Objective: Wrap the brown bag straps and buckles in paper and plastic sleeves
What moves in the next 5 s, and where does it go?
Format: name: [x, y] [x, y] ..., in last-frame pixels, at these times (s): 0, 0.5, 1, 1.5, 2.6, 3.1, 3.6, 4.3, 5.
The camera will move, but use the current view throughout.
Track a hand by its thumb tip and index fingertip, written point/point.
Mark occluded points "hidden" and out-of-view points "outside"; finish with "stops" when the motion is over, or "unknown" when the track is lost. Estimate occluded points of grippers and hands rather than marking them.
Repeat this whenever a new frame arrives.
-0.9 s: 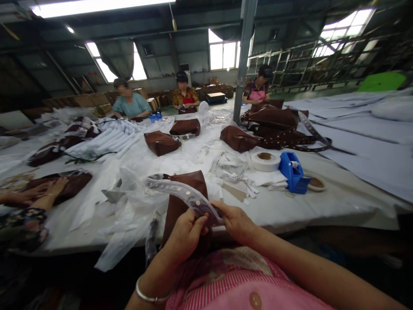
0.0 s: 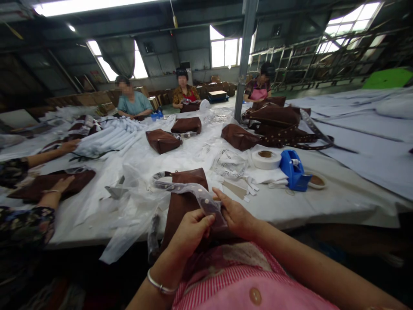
brown bag with plastic-sleeved studded strap: [186, 207] [185, 205] [181, 211] [176, 208] [183, 217] [203, 204] [218, 218] [211, 207] [208, 207]
left hand: [215, 216]/[217, 218] [206, 223]/[210, 217] [191, 218]/[195, 217] [169, 219]/[177, 224] [171, 243]/[177, 245] [193, 219]/[201, 219] [215, 248]/[213, 257] [210, 202]/[212, 204] [215, 205]/[217, 203]
right hand: [220, 210]/[212, 195] [206, 216]/[209, 220] [196, 216]/[194, 221] [180, 231]/[181, 232] [180, 201]/[184, 203] [203, 201]/[200, 202] [219, 193]/[214, 189] [218, 211]/[215, 210] [218, 213]/[223, 215]

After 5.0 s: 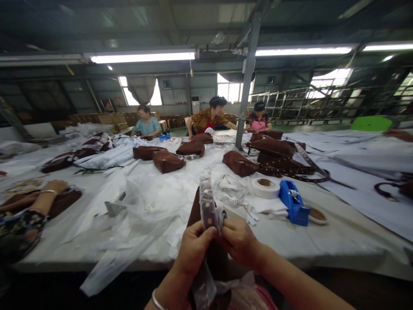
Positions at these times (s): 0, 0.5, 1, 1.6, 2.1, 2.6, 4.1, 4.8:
brown bag with plastic-sleeved studded strap: [208, 231] [206, 233] [205, 234] [204, 247] [206, 246] [206, 240] [216, 233] [214, 236]
narrow paper strip: hidden hidden hidden hidden hidden hidden [231, 211] [232, 224]
left hand: [215, 228]/[217, 228] [218, 233]/[219, 231] [213, 225]/[214, 231] [188, 262]/[183, 286] [196, 259]/[198, 267] [209, 252]/[206, 269] [211, 238]/[208, 251] [208, 237]/[204, 248]
right hand: [218, 239]/[222, 242] [217, 224]/[216, 227] unknown

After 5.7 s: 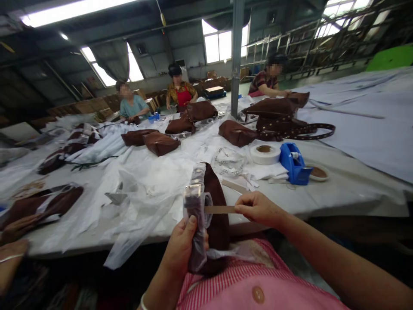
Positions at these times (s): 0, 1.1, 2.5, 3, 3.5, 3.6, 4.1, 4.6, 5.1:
brown bag with plastic-sleeved studded strap: [208, 217] [196, 222] [201, 223] [210, 214] [212, 211] [212, 210] [214, 207] [205, 208] [202, 210]
narrow paper strip: [221, 209] [211, 229] [220, 237] [212, 223] [214, 217] [214, 216] [216, 211] [216, 214] [215, 215]
left hand: [197, 215]/[200, 225] [216, 231]/[218, 241] [217, 239]/[226, 239] [215, 222]/[216, 235] unknown
right hand: [233, 209]/[240, 216] [208, 223]/[210, 227] [226, 251]/[213, 234] [258, 158]/[257, 144] unknown

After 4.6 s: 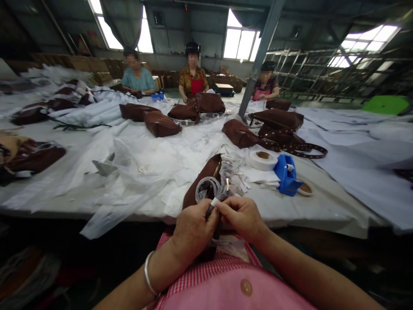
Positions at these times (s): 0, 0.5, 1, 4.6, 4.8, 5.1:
brown bag with plastic-sleeved studded strap: [205, 196] [205, 196] [204, 193] [151, 118] stops
brown bag with gold zipper and studded pull: [239, 133] [239, 133] [239, 133] hidden [198, 187] [191, 187]
right hand: [215, 204]/[220, 216] [212, 204]/[220, 217] [215, 208]/[218, 211] [242, 195]/[238, 195] [227, 194]/[223, 185] [206, 202]/[196, 197]

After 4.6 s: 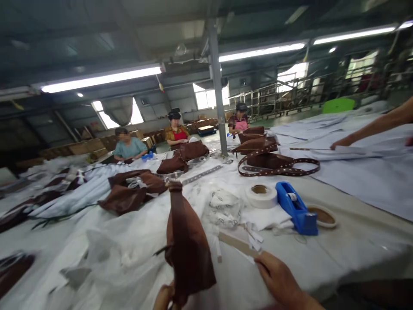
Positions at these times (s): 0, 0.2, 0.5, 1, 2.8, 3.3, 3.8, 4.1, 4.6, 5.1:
brown bag with gold zipper and studded pull: hidden [194, 277] [175, 301] [171, 296] [183, 277] [201, 296] [208, 295] [212, 294] [186, 294] [177, 293]
small white wrapping paper: hidden hidden hidden hidden [224, 217] outside outside [225, 309] [205, 305] [212, 277]
right hand: [258, 264]/[253, 265] [232, 285]/[224, 268] outside outside [225, 212]/[227, 220] [262, 263]/[264, 273] [322, 216]/[323, 216] [337, 215]/[332, 215] outside [201, 267]/[215, 273]

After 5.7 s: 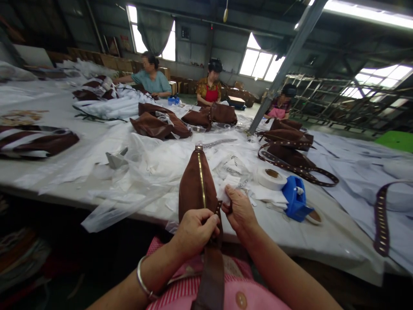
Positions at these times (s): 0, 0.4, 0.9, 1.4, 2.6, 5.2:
small white wrapping paper: [226, 195] [224, 195] [221, 194] [220, 211] [227, 213] hidden
left hand: [218, 217]/[219, 231] [216, 218]/[217, 232] [216, 218]/[218, 232] [212, 222]/[213, 207] [234, 227]/[229, 226] unknown
right hand: [226, 185]/[228, 195] [225, 185]/[228, 195] [223, 188]/[226, 197] [217, 211]/[214, 213] [233, 215]/[230, 216] [302, 210]/[302, 212]

